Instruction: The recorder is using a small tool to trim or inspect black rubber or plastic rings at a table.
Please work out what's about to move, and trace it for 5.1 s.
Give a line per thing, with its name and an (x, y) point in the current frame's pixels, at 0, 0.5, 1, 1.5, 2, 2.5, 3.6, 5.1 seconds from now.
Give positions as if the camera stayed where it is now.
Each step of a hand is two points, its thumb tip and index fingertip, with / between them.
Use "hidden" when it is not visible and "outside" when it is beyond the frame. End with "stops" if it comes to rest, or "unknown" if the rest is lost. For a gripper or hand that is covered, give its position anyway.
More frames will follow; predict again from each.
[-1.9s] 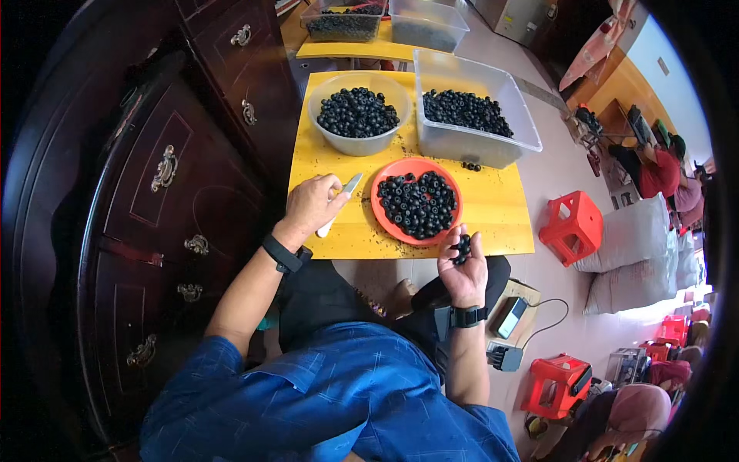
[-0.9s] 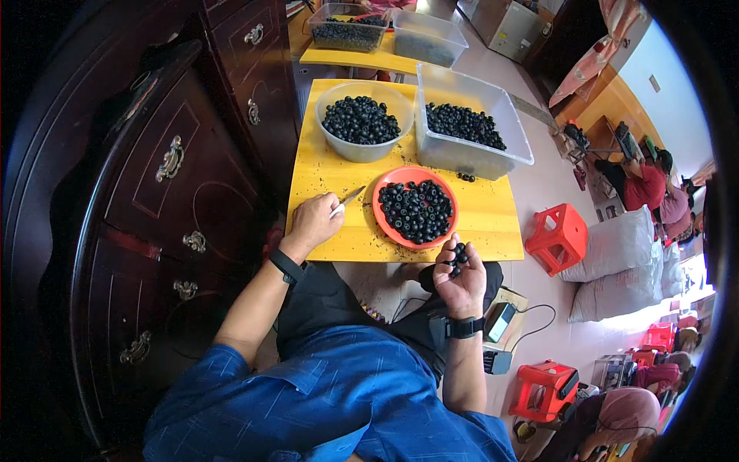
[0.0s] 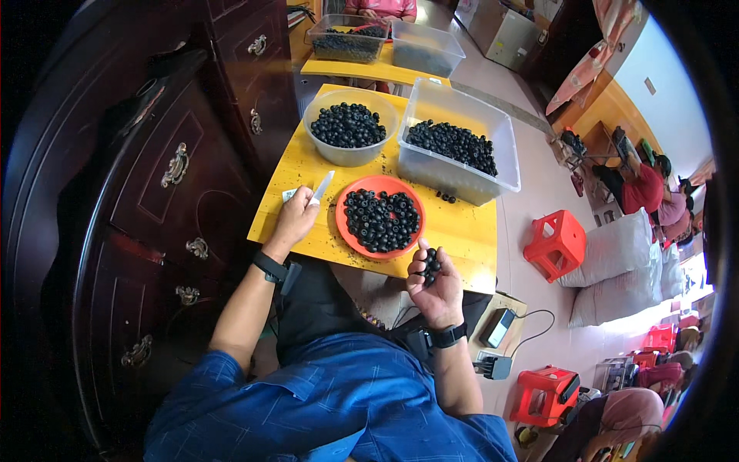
small white-handled knife: (316, 198) (344, 208) (370, 247) (371, 236) (366, 234) (366, 240) (375, 251) (337, 218)
handful of black rings: (431, 266) (411, 265) (390, 277) (392, 271) (388, 270) (391, 269) (390, 277) (397, 262)
left hand: (314, 203)/(312, 198) (347, 220)/(346, 212) (378, 263)/(383, 250) (386, 254)/(382, 252) (382, 250)/(377, 252) (378, 254)/(370, 252) (384, 262)/(363, 256) (346, 224)/(333, 230)
right hand: (444, 248)/(424, 239) (424, 244)/(401, 239) (397, 254)/(383, 253) (396, 248)/(389, 249) (395, 248)/(388, 253) (399, 247)/(388, 248) (391, 253)/(385, 251) (410, 243)/(391, 239)

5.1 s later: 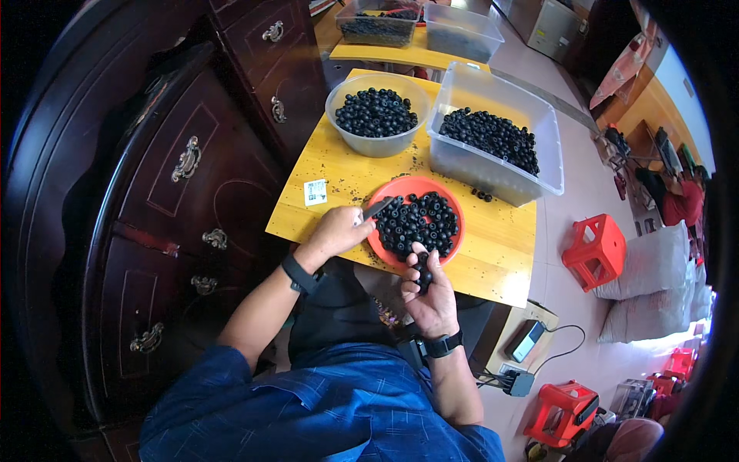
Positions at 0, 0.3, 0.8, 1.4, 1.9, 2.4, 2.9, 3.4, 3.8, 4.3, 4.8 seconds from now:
small white-handled knife: (363, 217) (358, 229) (412, 250) (409, 252) (406, 251) (397, 243) (400, 247) (401, 249) (403, 254) (396, 239) (403, 241)
left hand: (372, 224)/(359, 230) (373, 244)/(359, 247) (417, 259)/(417, 245) (414, 258)/(412, 246) (413, 263)/(416, 246) (410, 259)/(421, 252) (415, 267)/(401, 251) (418, 267)/(396, 255) (418, 268)/(393, 257) (416, 257)/(416, 248) (412, 251)/(402, 246)
right hand: (438, 252)/(418, 245) (441, 250)/(422, 244) (430, 250)/(416, 245) (424, 253)/(418, 248) (426, 251)/(415, 248) (427, 253)/(407, 240) (430, 255)/(421, 250) (424, 258)/(420, 254) (425, 259)/(423, 255) (428, 254)/(420, 251) (427, 253)/(422, 251)

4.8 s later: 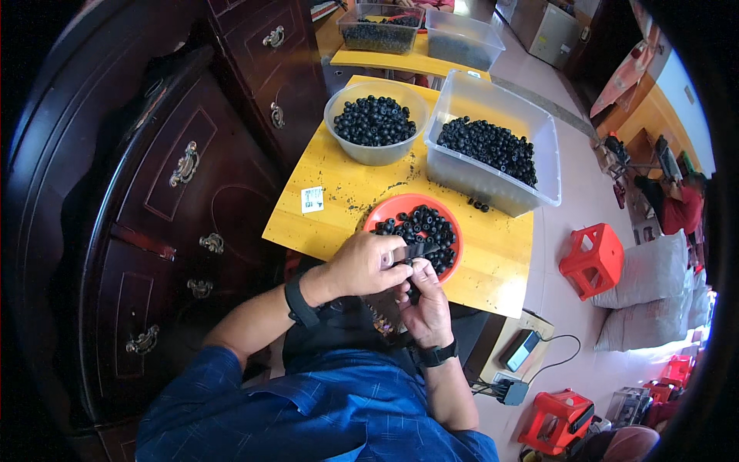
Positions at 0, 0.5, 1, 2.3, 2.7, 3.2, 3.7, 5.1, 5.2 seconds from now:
small white-handled knife: (397, 254) (407, 240) (405, 285) (389, 269) (393, 268) (396, 263) (398, 267) (390, 260) (393, 262)
handful of black rings: (413, 292) (418, 276) (421, 292) (413, 297) (418, 296) (419, 294) stops
left hand: (406, 264)/(396, 259) (408, 254)/(405, 236) (413, 296)/(413, 278) (406, 281)/(412, 265) (406, 275)/(402, 261) (410, 281)/(392, 268) (415, 286)/(390, 272) (408, 275)/(399, 265) (405, 274)/(399, 263)
right hand: (421, 266)/(416, 264) (445, 256)/(421, 248) (433, 261)/(416, 255) (413, 275)/(408, 268) (423, 267)/(418, 263) (425, 267)/(419, 264) (420, 271)/(416, 264) (421, 265)/(415, 262) (419, 266)/(413, 262)

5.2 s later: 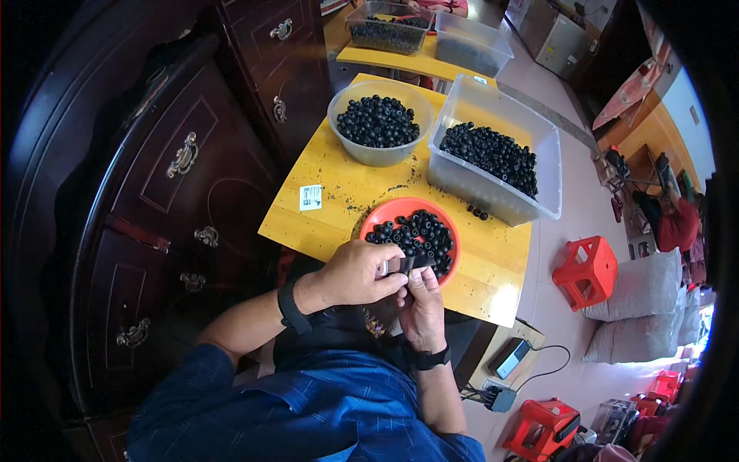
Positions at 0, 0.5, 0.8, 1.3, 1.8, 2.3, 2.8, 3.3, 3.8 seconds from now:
small white-handled knife: (390, 266) (383, 132) (387, 243) (387, 275) (389, 284) (383, 288) (380, 278) (383, 277) (396, 275)
left hand: (401, 279)/(396, 268) (400, 145)/(390, 131) (400, 257)/(401, 247) (396, 289)/(401, 282) (392, 288)/(395, 273) (399, 298)/(415, 274) (403, 289)/(402, 279) (405, 285)/(399, 273) (409, 287)/(394, 280)
right hand: (416, 271)/(410, 267) (424, 270)/(406, 258) (416, 271)/(395, 263) (409, 274)/(385, 276) (405, 275)/(399, 281) (408, 285)/(399, 276) (414, 280)/(403, 275) (423, 276)/(411, 270) (429, 278)/(419, 271)

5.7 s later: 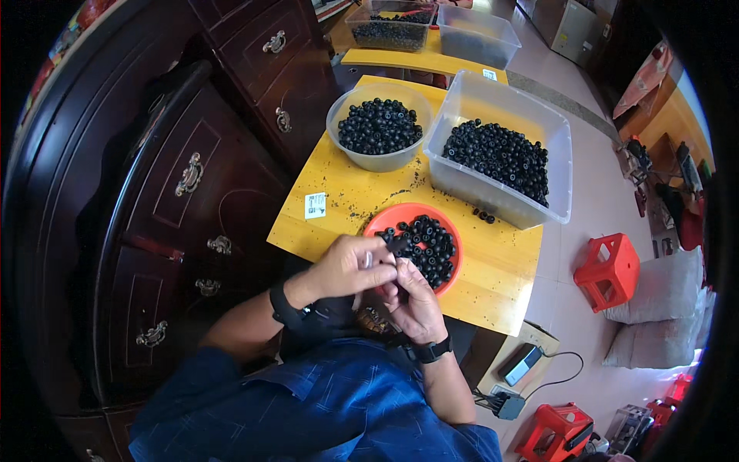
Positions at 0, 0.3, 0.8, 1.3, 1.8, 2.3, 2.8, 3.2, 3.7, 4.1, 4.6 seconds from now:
small white-handled knife: (376, 255) (363, 133) (388, 270) (394, 255) (401, 260) (385, 252) (376, 245) (385, 248) (391, 249) (393, 252) (391, 246)
handful of black rings: (402, 292) (411, 275) (401, 281) (408, 278) (407, 272) (405, 265) (403, 258) hidden hidden hidden (415, 257)
left hand: (391, 273)/(393, 270) (379, 152)/(372, 132) (400, 280)/(397, 266) (404, 263)/(404, 255) (408, 266)/(410, 253) (396, 268)/(387, 262) (389, 263)/(384, 249) (401, 270)/(387, 250) (406, 270)/(392, 251) (408, 270)/(387, 258) (409, 260)/(411, 243)
right hand: (404, 267)/(400, 272) (432, 250)/(408, 244) (413, 250)/(388, 242) (425, 254)/(408, 247) (421, 254)/(417, 250) (409, 260)/(404, 258) (419, 250)/(406, 250) (416, 255)/(405, 251) (416, 256)/(406, 251) (417, 256)/(413, 253) (429, 250)/(418, 247)

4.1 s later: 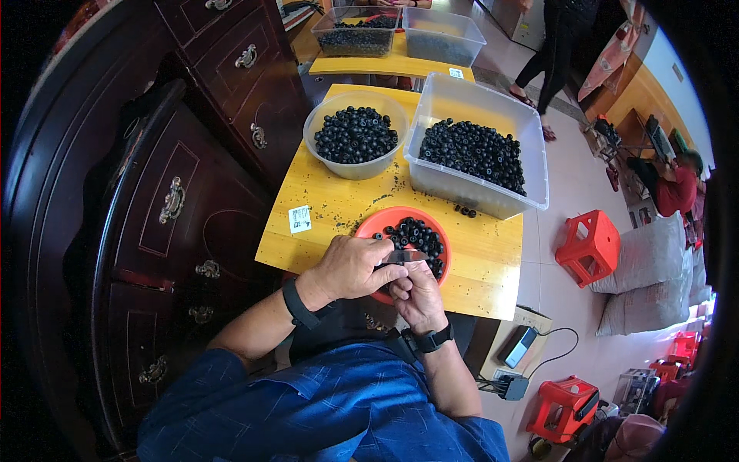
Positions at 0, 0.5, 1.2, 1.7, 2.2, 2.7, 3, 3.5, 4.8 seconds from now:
small white-handled knife: (386, 256) (383, 250) (366, 147) (387, 257) (390, 254) (396, 261) (389, 263) (392, 261) (396, 253)
handful of black rings: hidden (408, 258) (410, 278) (405, 278) (403, 284) (405, 286) (407, 288) (419, 289) (414, 288)
left hand: (403, 272)/(380, 262) (403, 262)/(403, 245) (383, 160)/(366, 163) (398, 268)/(398, 252) (403, 261)/(401, 246) (405, 270)/(407, 254) (401, 269)/(406, 254) (407, 268)/(404, 258) (414, 269)/(389, 257)
right hand: (408, 257)/(404, 255) (420, 250)/(409, 248) (425, 248)/(410, 246) (416, 249)/(399, 239) (414, 254)/(403, 252) (412, 258)/(399, 259) (414, 259)/(399, 259) (429, 257)/(417, 256) (421, 260)/(416, 256)

